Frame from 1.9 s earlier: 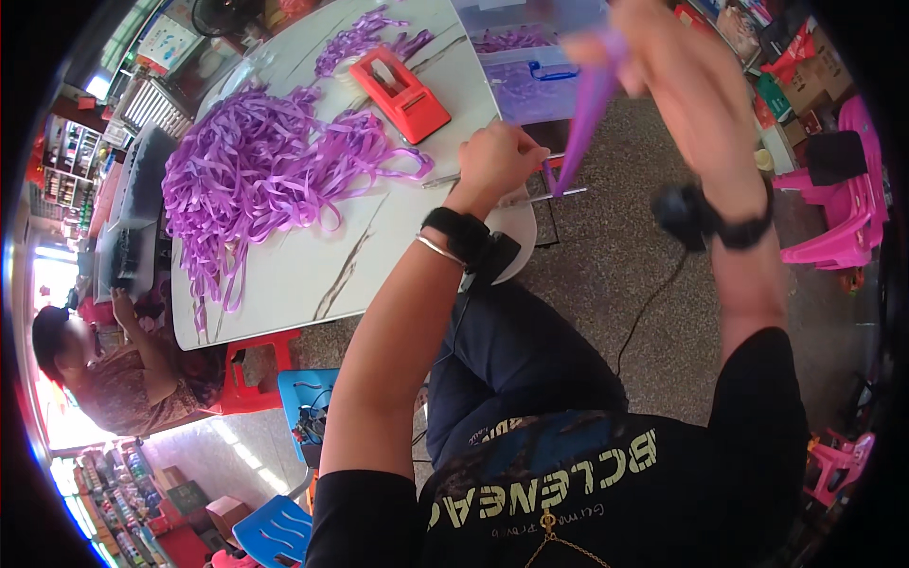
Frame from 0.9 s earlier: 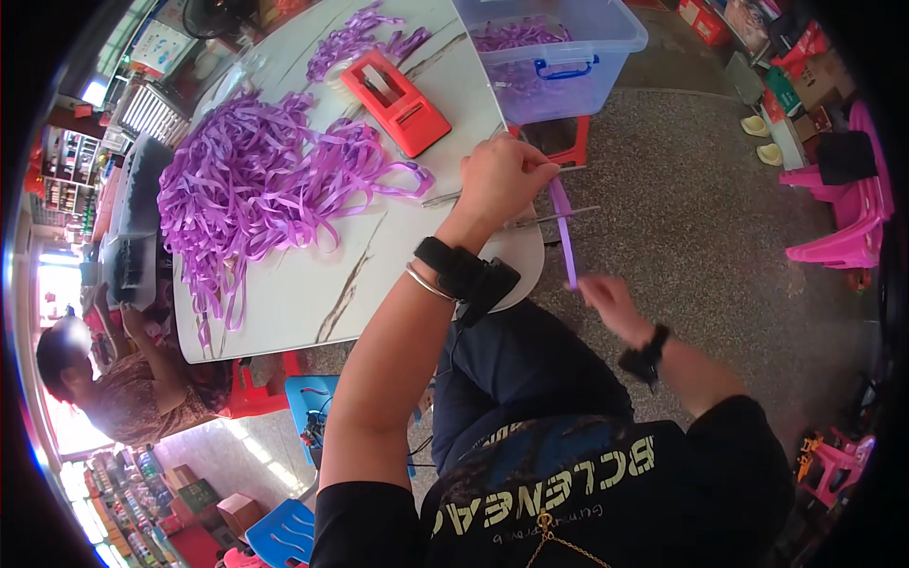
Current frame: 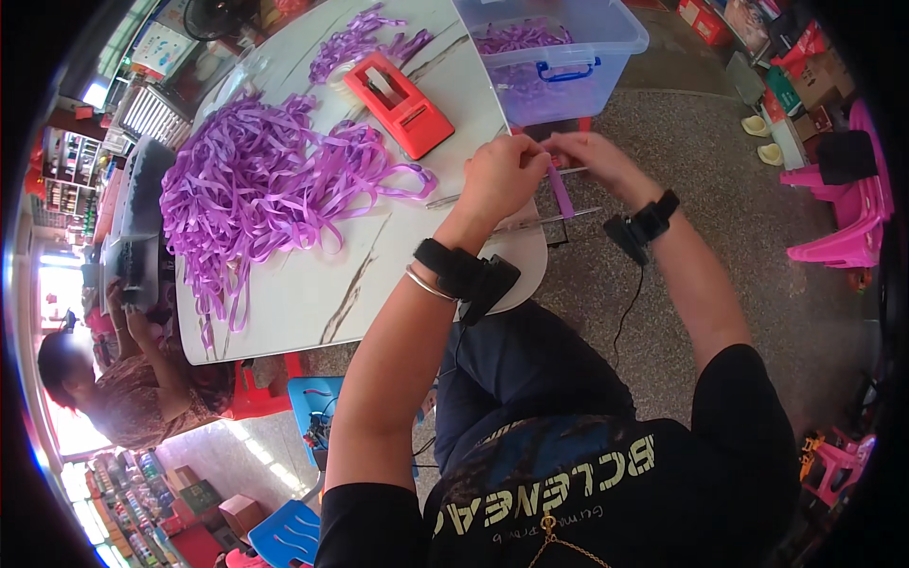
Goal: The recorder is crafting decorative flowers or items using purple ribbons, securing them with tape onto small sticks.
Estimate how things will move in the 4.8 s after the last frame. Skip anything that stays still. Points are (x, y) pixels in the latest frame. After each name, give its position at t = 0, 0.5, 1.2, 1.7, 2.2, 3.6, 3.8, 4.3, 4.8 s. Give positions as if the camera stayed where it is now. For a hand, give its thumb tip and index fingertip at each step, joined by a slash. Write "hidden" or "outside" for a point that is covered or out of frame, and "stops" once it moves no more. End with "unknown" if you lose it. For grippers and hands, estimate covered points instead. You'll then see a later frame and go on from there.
piece of clear tape: hidden hidden hidden hidden hidden (488, 142) (528, 176) (562, 190) (569, 180)
left hand: (543, 161)/(532, 160) (548, 173)/(544, 168) (556, 248)/(564, 231) (560, 248)/(569, 229) (562, 253)/(561, 238) (561, 254)/(573, 225) stops
right hand: (552, 137)/(539, 152) (565, 219)/(565, 220) (571, 219)/(564, 231) (556, 140)/(545, 162) (399, 97)/(411, 101) (486, 134)/(497, 136) (522, 173)/(539, 175) (568, 192)/(580, 181) (584, 170)/(607, 178)

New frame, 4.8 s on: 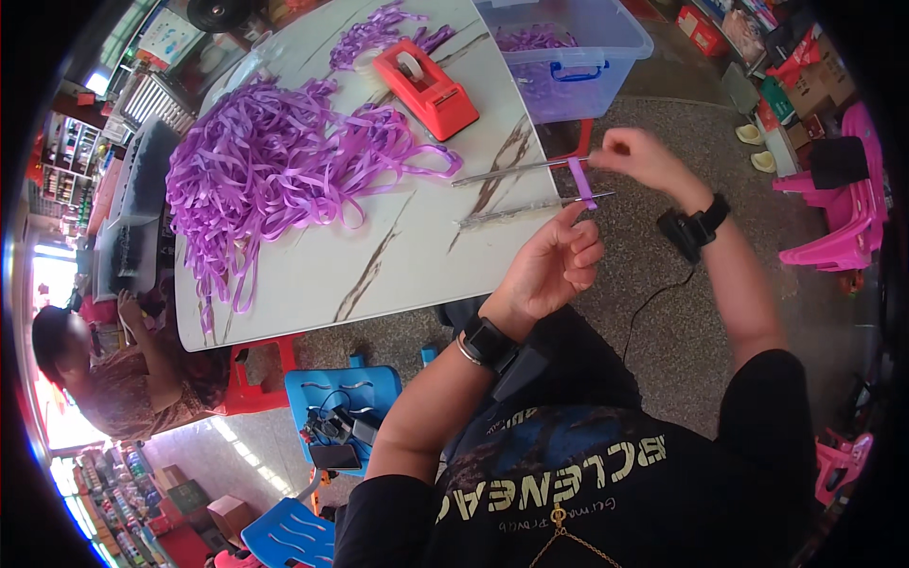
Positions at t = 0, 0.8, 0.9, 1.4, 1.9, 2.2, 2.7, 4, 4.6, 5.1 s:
right hand: (601, 161)/(621, 170) (578, 185)/(563, 186) (578, 183)/(566, 186) (604, 157)/(601, 174) (599, 167)/(593, 175) (600, 168)/(601, 173) (593, 179)/(586, 184) (580, 177)/(584, 188) (567, 185)/(562, 188) (587, 159)/(561, 167)

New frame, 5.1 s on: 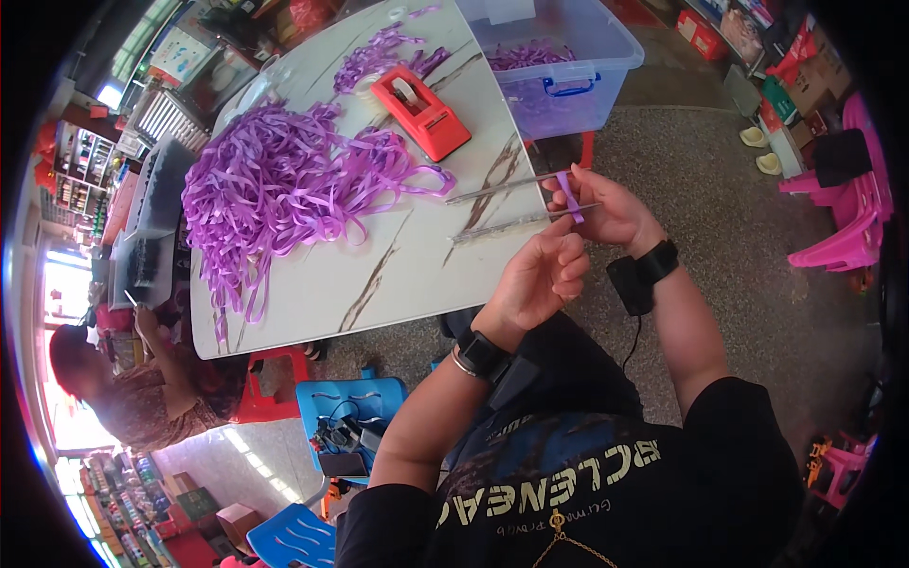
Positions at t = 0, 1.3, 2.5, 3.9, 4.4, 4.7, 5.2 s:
purple ribbon loop: (570, 197) (350, 96) hidden hidden hidden hidden hidden
purple ribbon loop: hidden hidden (440, 274) (674, 104) (608, 266) (568, 313) (572, 254)
left hand: (560, 237)/(579, 219) (371, 114)/(374, 112) (413, 263)/(406, 229) (254, 220)/(259, 214) (473, 252)/(492, 207) (564, 282)/(579, 269) (571, 254)/(583, 258)
right hand: (573, 173)/(548, 182) (489, 260)/(483, 246) (504, 280)/(489, 262) (723, 43)/(712, 30) (641, 230)/(620, 223) (599, 261)/(581, 253) (613, 243)/(611, 232)

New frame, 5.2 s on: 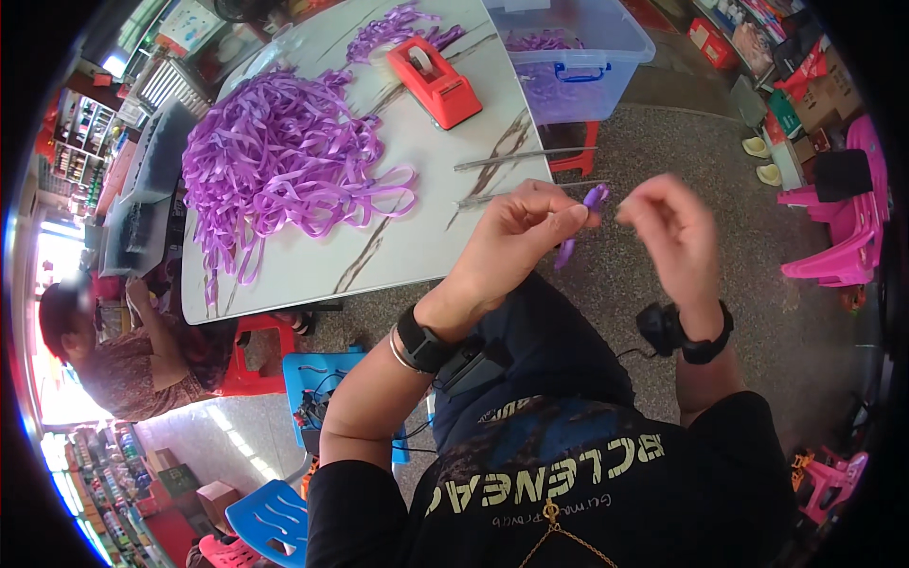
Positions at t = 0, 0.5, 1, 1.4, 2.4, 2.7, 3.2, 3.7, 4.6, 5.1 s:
purple ribbon loop: (582, 220) (583, 221) (571, 238) (591, 244) (619, 253) (610, 260) (629, 280) (623, 275) (610, 258) (622, 263)
left hand: (582, 219)/(593, 225) (555, 185)/(570, 201) (493, 199)/(498, 226) (490, 274)/(486, 277) (536, 245)/(555, 228) (540, 252)/(555, 236) (565, 251)/(567, 269) (572, 254)/(577, 249) (609, 241)/(610, 257) (610, 237)/(609, 251)
right hand: (623, 214)/(621, 203) (580, 295)/(566, 296) (628, 277)/(622, 272) (648, 239)/(669, 186) (614, 251)/(586, 214) (592, 240)/(579, 240) (600, 234)/(600, 235) (646, 356)/(625, 304) (633, 247)/(637, 247) (640, 233)/(633, 254)

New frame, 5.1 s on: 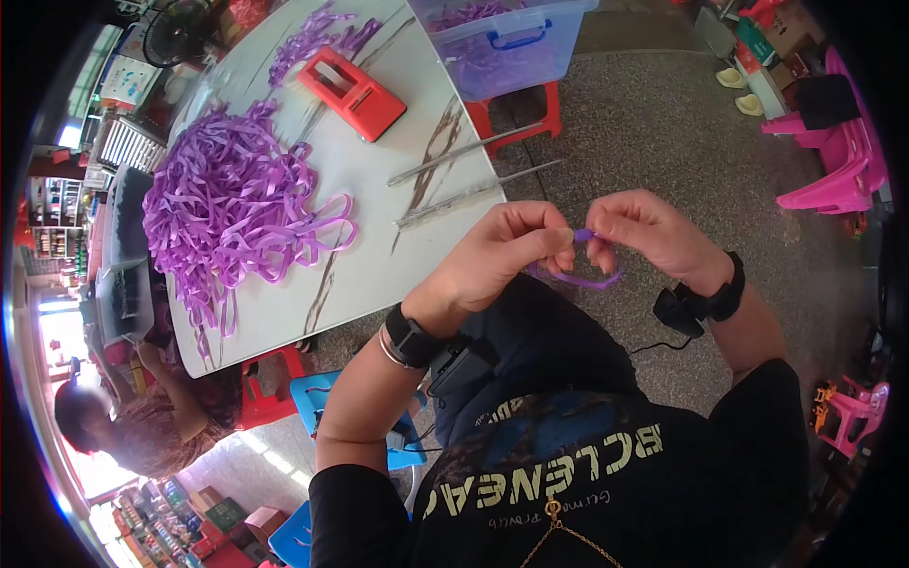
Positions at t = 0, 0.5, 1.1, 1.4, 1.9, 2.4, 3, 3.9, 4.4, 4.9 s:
purple ribbon loop: (582, 263) (581, 232) (525, 134) (523, 160) (530, 180) (561, 245) (560, 251) (558, 260) (564, 262) (495, 64)
left hand: (564, 234)/(566, 251) (540, 197)/(550, 189) (489, 126)/(488, 123) (505, 130)/(499, 128) (510, 134)/(499, 132) (505, 128)/(495, 124) (505, 125)/(495, 123) (507, 124)/(491, 125) (505, 125)/(493, 122) (505, 134)/(496, 136)
right hand: (600, 224)/(596, 247) (606, 203)/(605, 214) (542, 139)/(535, 140) (528, 154)/(523, 153) (550, 213)/(546, 214) (594, 368)/(597, 367) (595, 379)/(592, 382) (591, 402)/(587, 402) (612, 423)/(602, 414) outside

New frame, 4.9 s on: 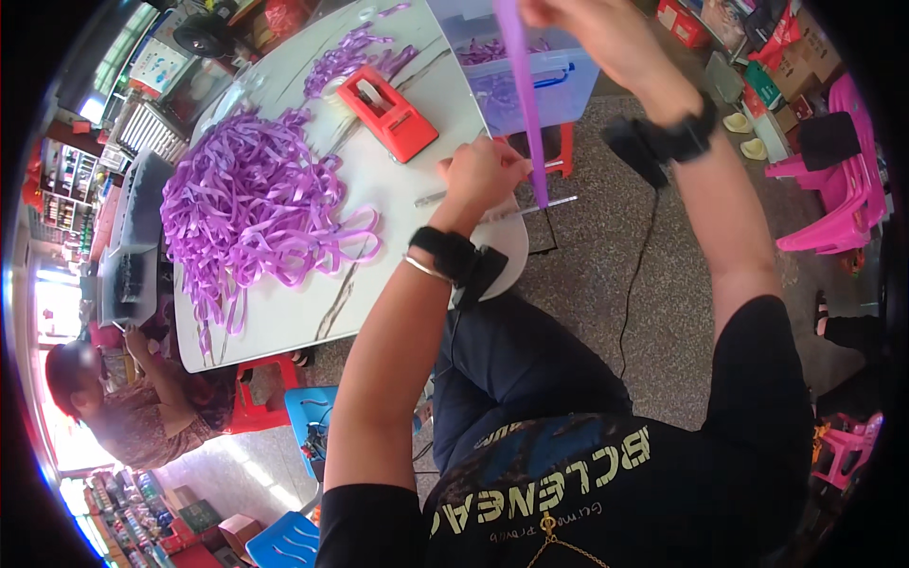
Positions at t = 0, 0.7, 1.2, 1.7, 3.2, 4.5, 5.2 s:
purple ribbon loop: (527, 102) (540, 213) (536, 167) (538, 194) (536, 193) (516, 180) (543, 197)
piece of clear tape: hidden hidden hidden hidden hidden (421, 135) (537, 183)
left hand: (526, 169)/(517, 170) (530, 173)/(520, 169) (510, 157)/(511, 164) (529, 173)/(523, 170) (540, 239)/(539, 225) (543, 244)/(549, 215) (541, 243)/(551, 212)
right hand: outside/(498, 6) (556, 258)/(546, 264) (552, 142)/(527, 140) (541, 200)/(532, 202) (393, 98)/(403, 102) (422, 136)/(432, 139) (533, 182)/(549, 180)

